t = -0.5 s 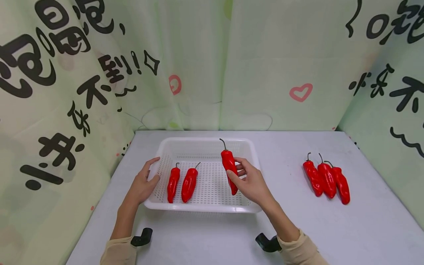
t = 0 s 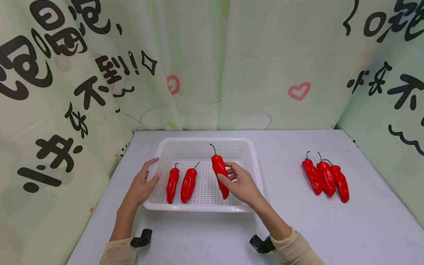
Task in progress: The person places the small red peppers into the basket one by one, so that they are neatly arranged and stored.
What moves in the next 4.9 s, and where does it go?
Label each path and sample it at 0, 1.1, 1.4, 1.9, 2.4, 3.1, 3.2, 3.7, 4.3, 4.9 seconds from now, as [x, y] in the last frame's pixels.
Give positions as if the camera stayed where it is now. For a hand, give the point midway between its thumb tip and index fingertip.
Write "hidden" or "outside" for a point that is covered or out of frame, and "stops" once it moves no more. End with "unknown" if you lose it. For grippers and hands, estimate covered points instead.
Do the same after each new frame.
small red pepper: [220, 174] [206, 178] [202, 185] stops
right hand: [225, 170] [215, 175] [214, 175] [215, 173] [221, 171] [242, 166] [245, 166] [258, 164] [273, 163] [289, 163]

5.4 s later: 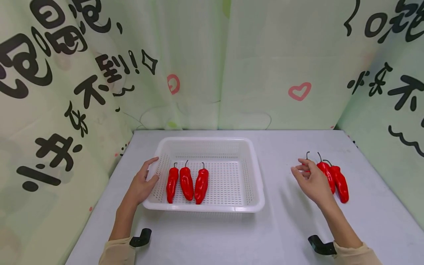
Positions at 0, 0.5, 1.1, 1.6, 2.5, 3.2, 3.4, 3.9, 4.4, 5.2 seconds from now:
right hand: [298, 165] [304, 165] [309, 166] [312, 166] [312, 169] [307, 173] [308, 174] [309, 174] [309, 171] [307, 168]

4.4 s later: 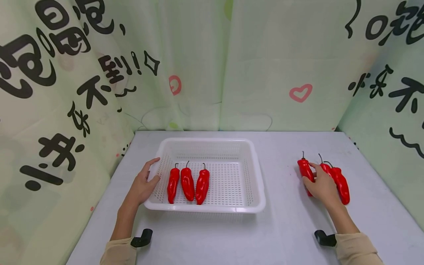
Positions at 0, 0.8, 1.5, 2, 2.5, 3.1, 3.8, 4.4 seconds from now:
small red pepper: [307, 174] [307, 174] [301, 169] [296, 167] [288, 165] [275, 165] [251, 165] [234, 171]
right hand: [310, 172] [308, 169] [303, 165] [298, 162] [292, 161] [278, 159] [255, 158] [238, 162]

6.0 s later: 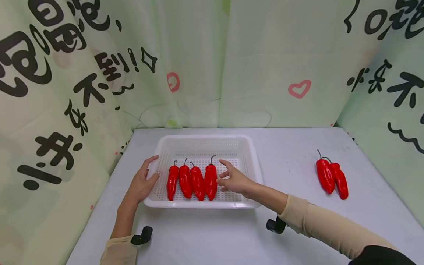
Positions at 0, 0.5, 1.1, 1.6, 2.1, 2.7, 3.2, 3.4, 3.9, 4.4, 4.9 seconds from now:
right hand: [224, 171] [226, 170] [232, 163] [239, 161] [245, 159] [256, 158] [271, 155] [276, 156] [285, 162] [293, 162] [299, 162]

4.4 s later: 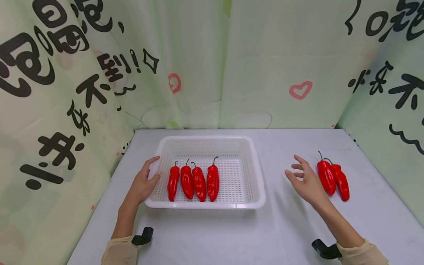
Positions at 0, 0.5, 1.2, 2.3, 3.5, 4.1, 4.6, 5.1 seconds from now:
small red pepper: [326, 177] [326, 177] [326, 177] [325, 173] [320, 175] [318, 173] [317, 173] [317, 169]
right hand: [294, 163] [300, 163] [311, 163] [327, 167] [322, 174] [323, 175] [324, 173] [322, 169]

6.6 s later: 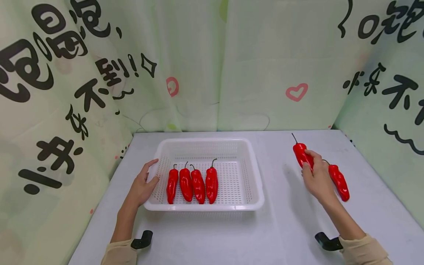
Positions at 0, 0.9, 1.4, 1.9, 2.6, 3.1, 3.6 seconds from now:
small red pepper: [304, 158] [290, 158] [280, 156] [268, 156] [249, 158] [241, 163] [236, 166]
right hand: [308, 158] [294, 158] [284, 157] [273, 157] [254, 158] [246, 163] [240, 166]

